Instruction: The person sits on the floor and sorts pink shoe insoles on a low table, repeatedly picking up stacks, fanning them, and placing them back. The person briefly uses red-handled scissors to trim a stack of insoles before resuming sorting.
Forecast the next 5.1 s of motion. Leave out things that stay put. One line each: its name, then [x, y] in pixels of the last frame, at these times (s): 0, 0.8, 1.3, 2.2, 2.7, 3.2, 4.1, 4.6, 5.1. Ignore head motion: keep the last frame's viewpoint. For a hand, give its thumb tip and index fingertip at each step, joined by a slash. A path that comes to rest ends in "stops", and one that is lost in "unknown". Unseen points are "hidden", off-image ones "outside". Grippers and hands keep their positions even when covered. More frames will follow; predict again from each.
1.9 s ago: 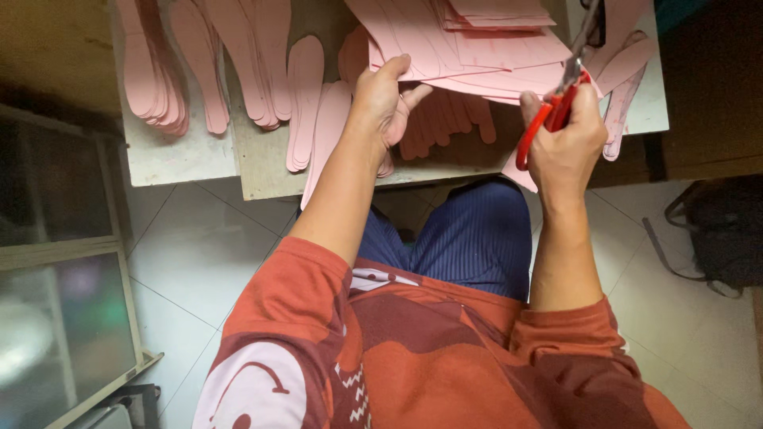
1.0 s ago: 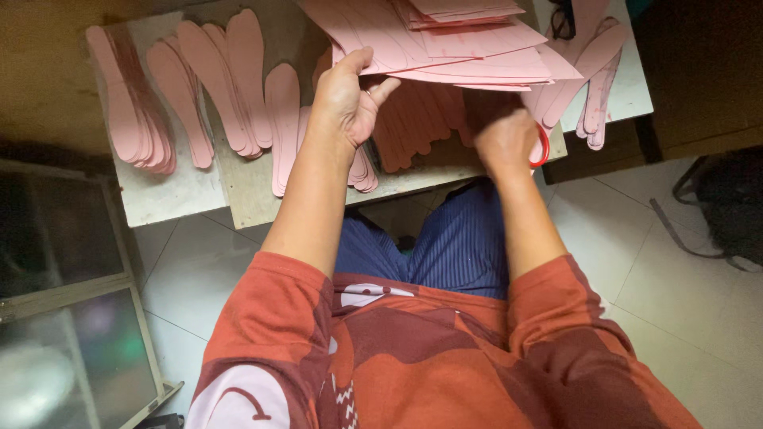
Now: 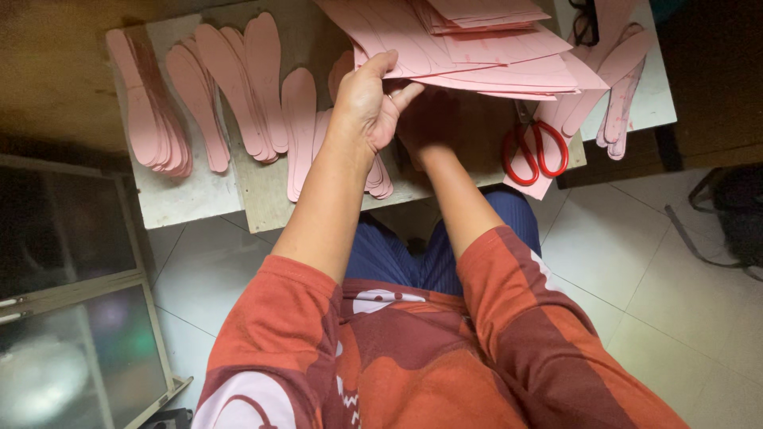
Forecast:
pile of pink sheets: [465, 45] [464, 44] [454, 62] [443, 81] [450, 67] stops
loose bunch of pink insoles: hidden hidden [445, 205] [452, 46] [453, 43] [453, 43] [445, 59] [420, 85] [434, 87]
thin stack of pink insoles: [266, 77] [266, 77] [266, 77] [266, 77] [266, 77] [266, 77] [266, 77] [266, 77] [278, 63]
left hand: [389, 53]/[400, 53] [392, 55]/[403, 54] [394, 110]/[396, 100] [378, 164]/[369, 133] [386, 157]/[338, 132] [382, 159]/[363, 144] [392, 162]/[359, 124] [330, 132]/[314, 124] [295, 107]/[281, 104]
right hand: [393, 102]/[407, 86] [410, 94]/[421, 77] [495, 246]/[491, 225] [444, 122]/[479, 68] [457, 118]/[482, 67] [460, 116]/[484, 67] [459, 118]/[490, 97] [436, 123]/[461, 89] [426, 137]/[442, 127]

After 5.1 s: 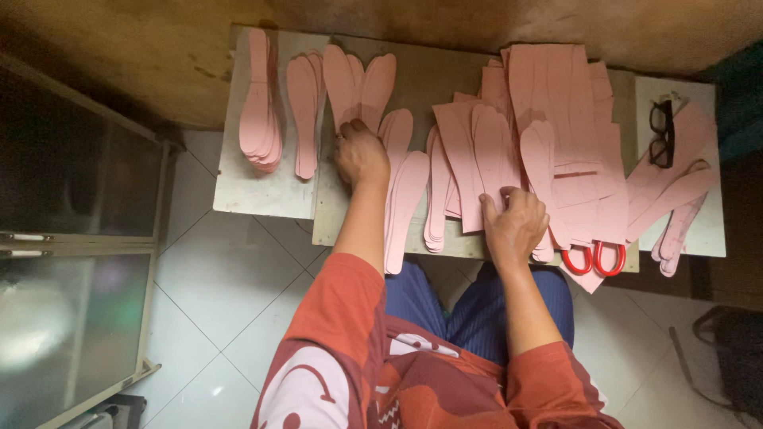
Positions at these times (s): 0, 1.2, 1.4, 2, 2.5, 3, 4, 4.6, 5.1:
loose bunch of pink insoles: [501, 155] [501, 171] stops
thin stack of pink insoles: [374, 93] [376, 108] [384, 123] [448, 175] [444, 189] [439, 200] [445, 203] [474, 251] [458, 259]
single pink insole: hidden [499, 150] [507, 150] [465, 184] [510, 193] [483, 207] [459, 203] [499, 267] [594, 171]
left hand: [368, 133]/[356, 127] [388, 151]/[394, 157] [398, 176]/[404, 166] [455, 212]/[462, 203] [456, 227]/[450, 209] [450, 234]/[456, 224] [448, 234]/[453, 235] [468, 266]/[473, 266] [445, 267]/[454, 282]
right hand: [483, 197]/[502, 193] [504, 189]/[512, 185] [500, 193]/[504, 186] [457, 248]/[464, 235] [468, 253]/[464, 249] [475, 257]/[470, 247] [454, 262]/[449, 254] [493, 257]/[481, 255] [599, 157]/[619, 139]

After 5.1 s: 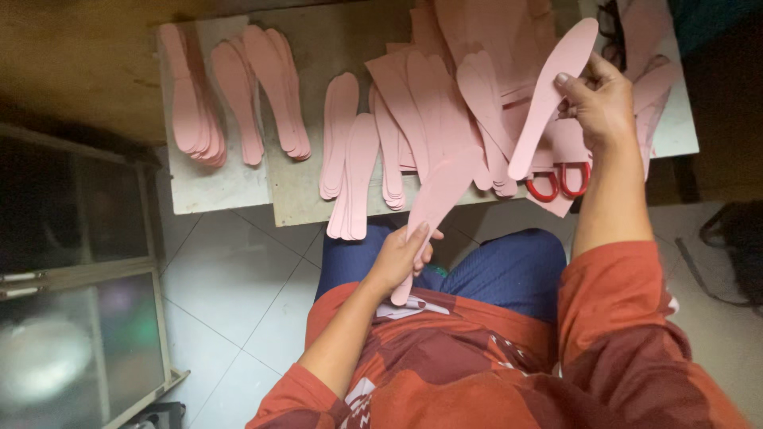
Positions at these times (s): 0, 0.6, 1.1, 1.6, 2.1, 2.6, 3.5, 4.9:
thin stack of pink insoles: [429, 214] [364, 217] [283, 245] [290, 237] [321, 153] [304, 158] stops
single pink insole: [551, 95] [528, 108] stops
thick stack of pink insoles: [279, 91] [279, 91] [293, 78] [289, 73] [371, 120] [370, 182] [413, 208] [382, 220]
left hand: [423, 226]/[437, 239] [377, 210]/[386, 216] [289, 244]/[298, 240] [294, 240]/[286, 225] [329, 157]/[313, 146] [383, 203]/[406, 192] [426, 230]/[425, 214] [380, 220]/[395, 206]
right hand: [557, 80]/[576, 55] [355, 114]/[361, 107] [310, 135]/[333, 115] [326, 124]/[329, 105] [398, 173]/[390, 160] [400, 247]/[387, 226] [443, 201]/[441, 196] [428, 206]/[424, 203]

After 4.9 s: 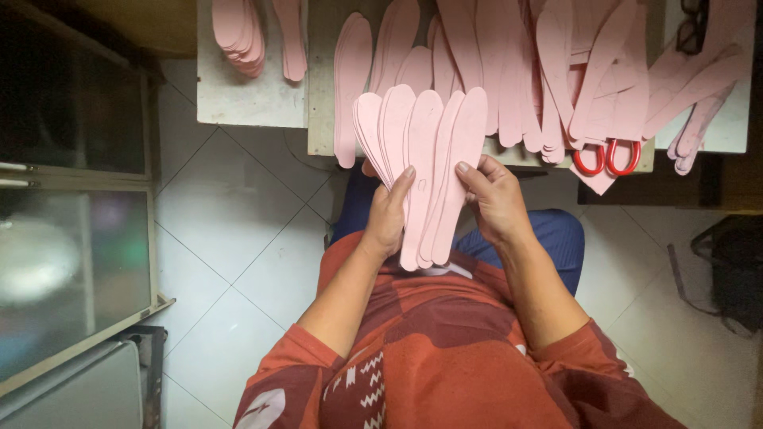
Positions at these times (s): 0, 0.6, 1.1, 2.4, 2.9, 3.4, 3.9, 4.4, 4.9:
thin stack of pink insoles: [351, 83] [351, 83] [347, 85] [478, 163] [476, 170] [476, 182] hidden hidden hidden
thick stack of pink insoles: [423, 167] [296, 180] [271, 176] [381, 137] [408, 152] [413, 160] [424, 175] [432, 184] [481, 211]
left hand: [409, 172]/[424, 162] [328, 193]/[336, 179] [317, 177]/[314, 167] [406, 180]/[409, 162] [418, 189]/[425, 173] [411, 187]/[426, 176] [424, 197]/[423, 183] [430, 213]/[430, 193] [472, 258]/[470, 218]
right hand: [462, 166]/[457, 163] [369, 161]/[372, 140] [364, 167]/[347, 145] [480, 164]/[471, 149] [472, 162]/[463, 150] [475, 172]/[461, 163] [443, 179]/[437, 168] [452, 180]/[440, 160] [496, 170]/[541, 114]

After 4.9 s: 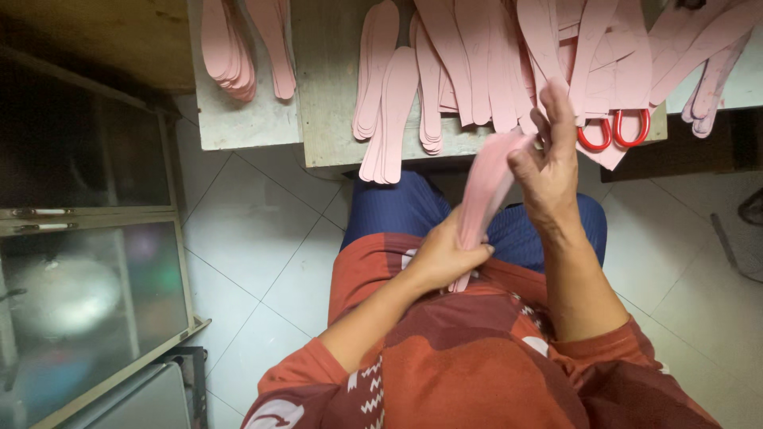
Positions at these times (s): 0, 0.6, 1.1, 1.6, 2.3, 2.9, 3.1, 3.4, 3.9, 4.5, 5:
thick stack of pink insoles: [483, 203] [335, 139] [334, 88] [322, 88] [316, 84] stops
stack of pink insoles: [391, 117] [391, 117] [391, 117] [391, 117] [399, 114] [394, 168] [413, 177] [422, 173] [441, 181] [381, 180] [377, 180]
left hand: [485, 251]/[479, 211] [379, 159]/[375, 137] [343, 129]/[330, 126] [329, 141]/[313, 135] [366, 139]/[358, 139] [397, 182]/[409, 175] [426, 193]/[422, 178] [419, 191]/[429, 178] [424, 192]/[432, 187] [376, 187]/[401, 193] [375, 188]/[401, 193]
right hand: [495, 159]/[535, 96] [398, 205]/[396, 170] [339, 144]/[334, 160] [399, 213]/[412, 191] [392, 192]/[383, 175] [414, 204]/[430, 187] [432, 172]/[440, 156] [455, 172]/[454, 160] [460, 169]/[451, 160] [421, 134]/[448, 126] [442, 128]/[456, 135]

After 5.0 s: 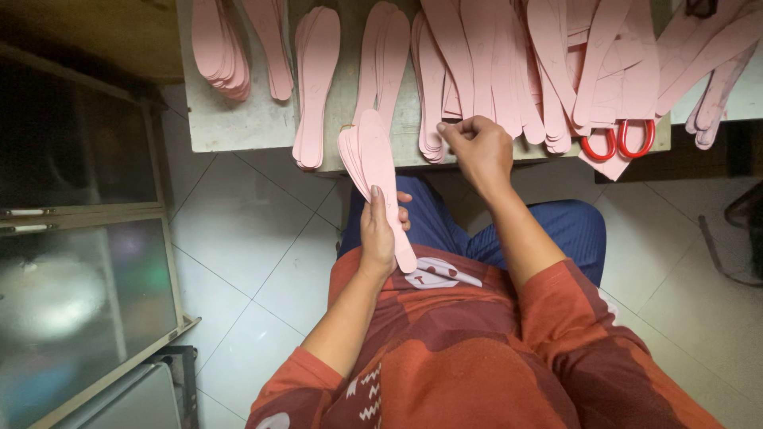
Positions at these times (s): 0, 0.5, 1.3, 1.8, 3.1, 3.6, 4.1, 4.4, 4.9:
stack of pink insoles: [376, 182] [375, 181] [377, 167] [425, 174] [463, 181] [449, 177] [463, 183] [476, 186] [462, 180]
small stack of pink insoles: [429, 89] [423, 98] [441, 78] stops
left hand: [371, 189]/[398, 194] [375, 186]/[400, 194] [366, 180]/[392, 161] [437, 187]/[434, 172] [445, 181]/[446, 167] [408, 160]/[444, 158] [438, 179]/[446, 181] [474, 214]/[471, 188] [445, 206]/[446, 168]
right hand: [442, 127]/[455, 135] [432, 155]/[445, 149] [411, 244]/[426, 225] [450, 156]/[454, 141] [496, 154]/[486, 137] [530, 152]/[522, 134] [509, 161]/[495, 145] [498, 169]/[489, 142] [495, 129]/[482, 126]

